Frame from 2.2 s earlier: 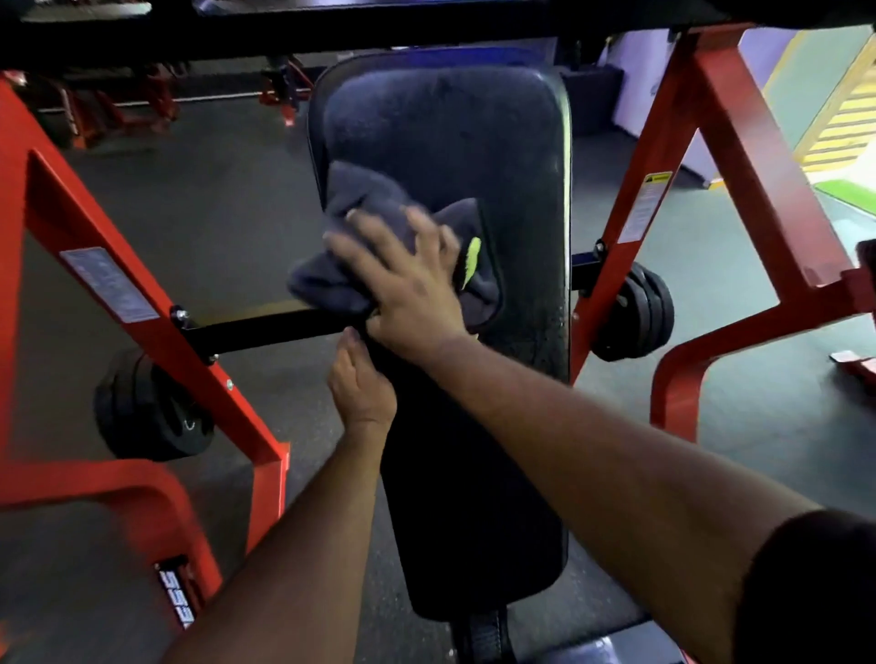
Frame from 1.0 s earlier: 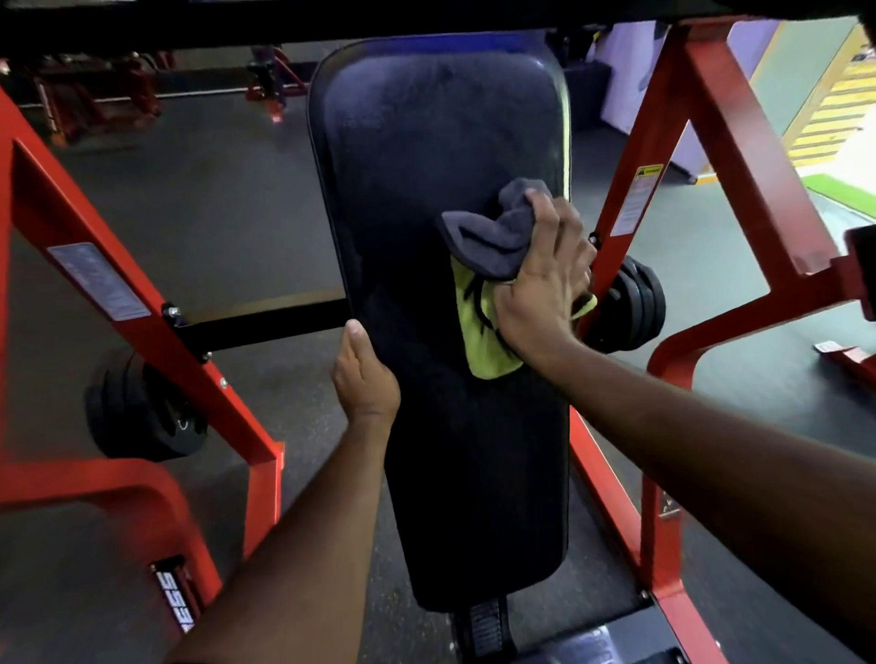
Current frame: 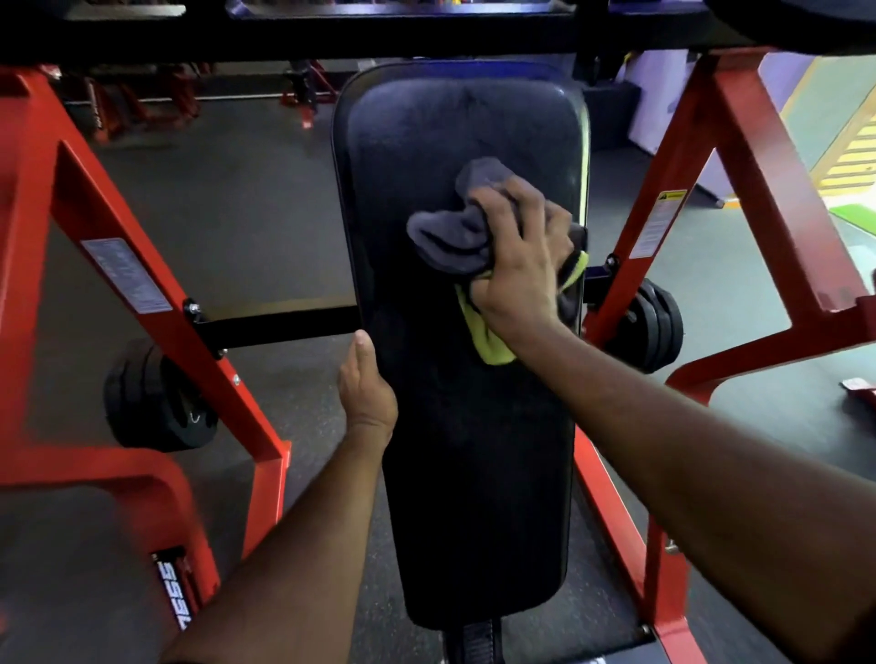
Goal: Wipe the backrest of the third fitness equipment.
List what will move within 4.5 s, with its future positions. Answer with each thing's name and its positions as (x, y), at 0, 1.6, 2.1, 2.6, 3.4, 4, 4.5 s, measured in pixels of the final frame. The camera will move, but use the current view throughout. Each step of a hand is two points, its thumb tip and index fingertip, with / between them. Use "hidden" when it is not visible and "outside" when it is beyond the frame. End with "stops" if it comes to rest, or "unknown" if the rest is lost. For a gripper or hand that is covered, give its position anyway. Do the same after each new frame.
grey and lime-green towel: (495, 253) (409, 180) (409, 275) (423, 351) (420, 331) (446, 326) (425, 355)
left hand: (355, 330)/(381, 332) (370, 354)/(388, 351) (363, 360)/(402, 353) (370, 366)/(392, 363) (314, 386)/(375, 366) (351, 388)/(401, 389) (380, 417)/(393, 413)
right hand: (477, 275)/(465, 193) (381, 243)/(360, 125) (385, 343)/(360, 286) (411, 386)/(385, 338) (382, 371)/(366, 332) (429, 346)/(411, 294) (388, 388)/(386, 347)

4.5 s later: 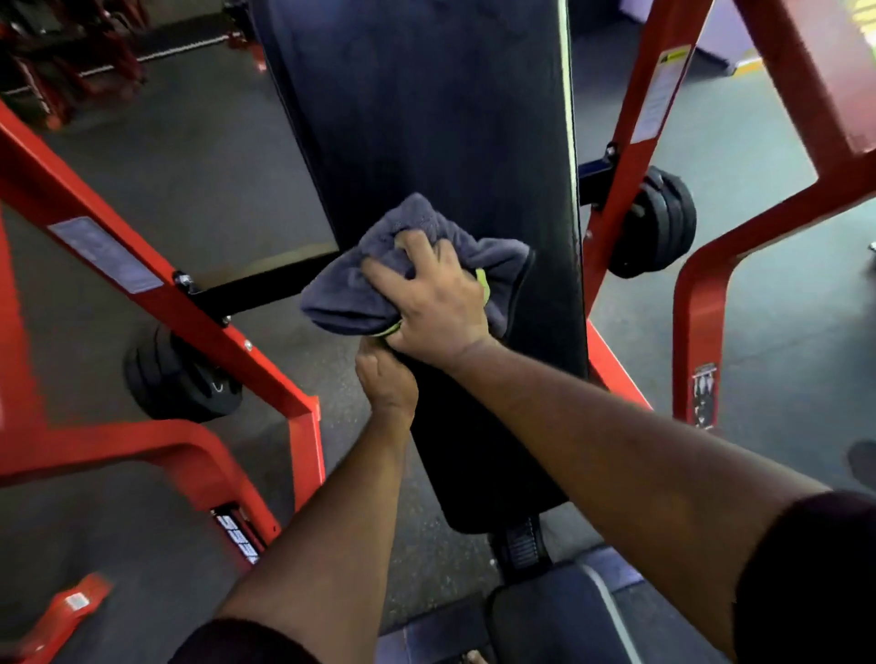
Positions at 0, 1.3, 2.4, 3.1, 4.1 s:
grey and lime-green towel: (415, 274) (471, 340) (499, 371) (504, 340) (465, 351)
left hand: (384, 349)/(397, 344) (399, 213)/(353, 205) (399, 214)/(358, 216) (407, 251)/(389, 258) (421, 342)/(419, 329)
right hand: (382, 314)/(372, 272) (440, 366)/(460, 321) (468, 375)/(493, 340) (458, 355)/(484, 316) (435, 380)/(444, 343)

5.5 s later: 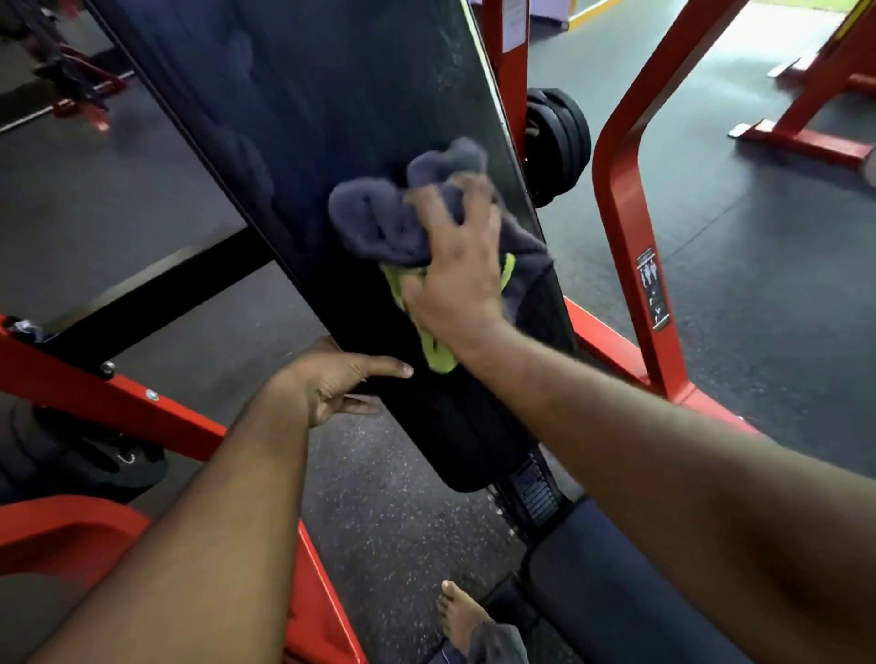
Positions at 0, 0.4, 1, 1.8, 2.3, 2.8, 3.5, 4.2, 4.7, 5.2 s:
grey and lime-green towel: (441, 244) (488, 229) (469, 250) (436, 96) (468, 223) (440, 234) (443, 322) (476, 372) (516, 263) (523, 304)
left hand: (407, 381)/(398, 357) (384, 407)/(389, 377) (383, 414)/(383, 375) (391, 413)/(388, 372) (402, 393)/(393, 364) (256, 195)/(331, 200) (368, 374)/(372, 346) (421, 449)/(420, 420) (415, 419)/(409, 392) (399, 407)/(412, 396)
right hand: (410, 294)/(408, 239) (451, 226)/(470, 180) (457, 268)/(476, 224) (418, 117)/(422, 34) (457, 227)/(460, 167) (406, 290)/(396, 214) (419, 347)/(411, 289) (463, 399)/(453, 351) (496, 258)/(510, 212) (510, 283)/(529, 265)

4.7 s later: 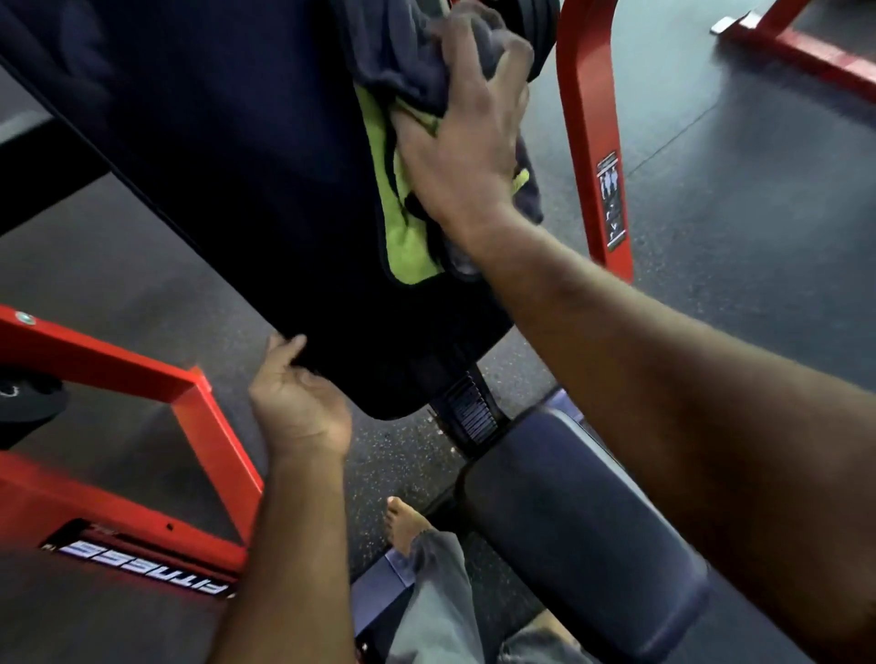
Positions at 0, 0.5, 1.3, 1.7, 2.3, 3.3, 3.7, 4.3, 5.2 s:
grey and lime-green towel: (438, 130) (450, 193) (373, 362) (410, 306) (415, 320) (470, 323) (454, 299) (464, 327) (451, 251)
left hand: (317, 339)/(307, 307) (291, 324)/(311, 311) (335, 385)/(346, 357) (370, 396)/(364, 357) (397, 410)/(406, 388) (422, 397)/(432, 394) (396, 396)/(420, 386) (348, 377)/(412, 373) (109, 286)/(218, 251)
right hand: (409, 119)/(430, 49) (432, 162)/(459, 139) (363, 398)/(364, 346) (369, 331)/(400, 280) (399, 366)/(416, 307) (460, 341)/(523, 305) (411, 362)/(437, 282) (441, 324)/(504, 280) (432, 206)/(483, 177)

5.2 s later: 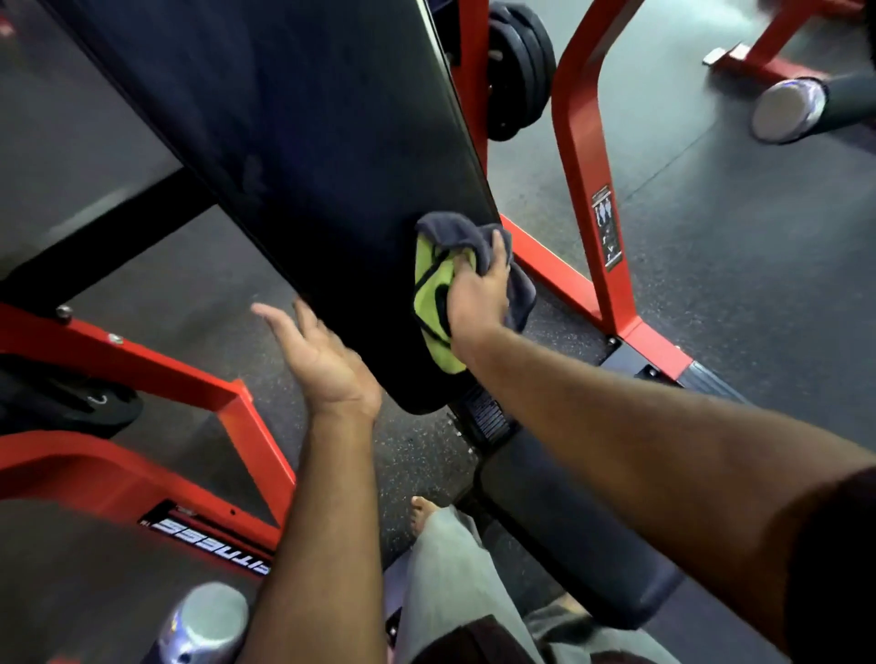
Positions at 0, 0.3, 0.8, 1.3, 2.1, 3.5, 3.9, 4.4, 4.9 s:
grey and lime-green towel: (468, 285) (432, 177) (412, 234) (144, 25) outside (385, 356) (471, 431) (446, 403) (510, 355)
left hand: (258, 316)/(307, 289) (284, 256)/(285, 257) (260, 327)/(294, 267) (155, 259)/(231, 201) (118, 237)/(205, 184) (353, 374)/(377, 366) (419, 416)/(415, 405) (408, 370)/(401, 372) (422, 365)/(429, 394)
right hand: (454, 255)/(490, 231) (410, 218)/(432, 139) (377, 253)/(397, 171) (173, 143)/(13, 44) (48, 100)/(5, 20) (385, 417)/(367, 390) (451, 486)/(446, 470) (477, 376)/(453, 377) (522, 323)/(510, 329)

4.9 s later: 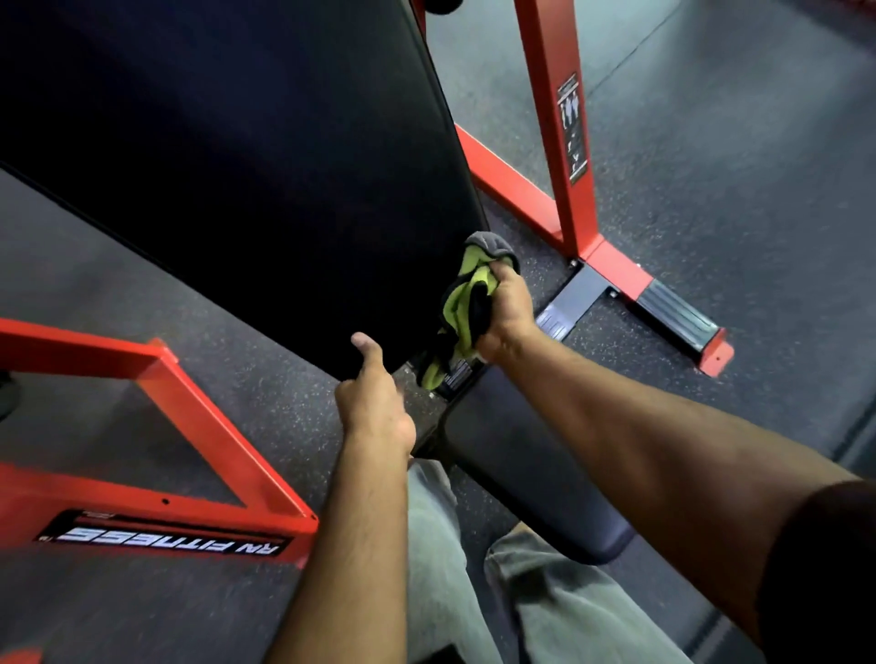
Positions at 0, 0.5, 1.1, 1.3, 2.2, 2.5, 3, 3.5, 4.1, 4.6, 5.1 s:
grey and lime-green towel: (472, 304) (469, 212) outside outside hidden hidden hidden hidden hidden hidden outside
left hand: (362, 331)/(376, 361) (353, 247)/(388, 289) unknown
right hand: (486, 262)/(471, 272) (467, 174)/(461, 158) outside outside unknown

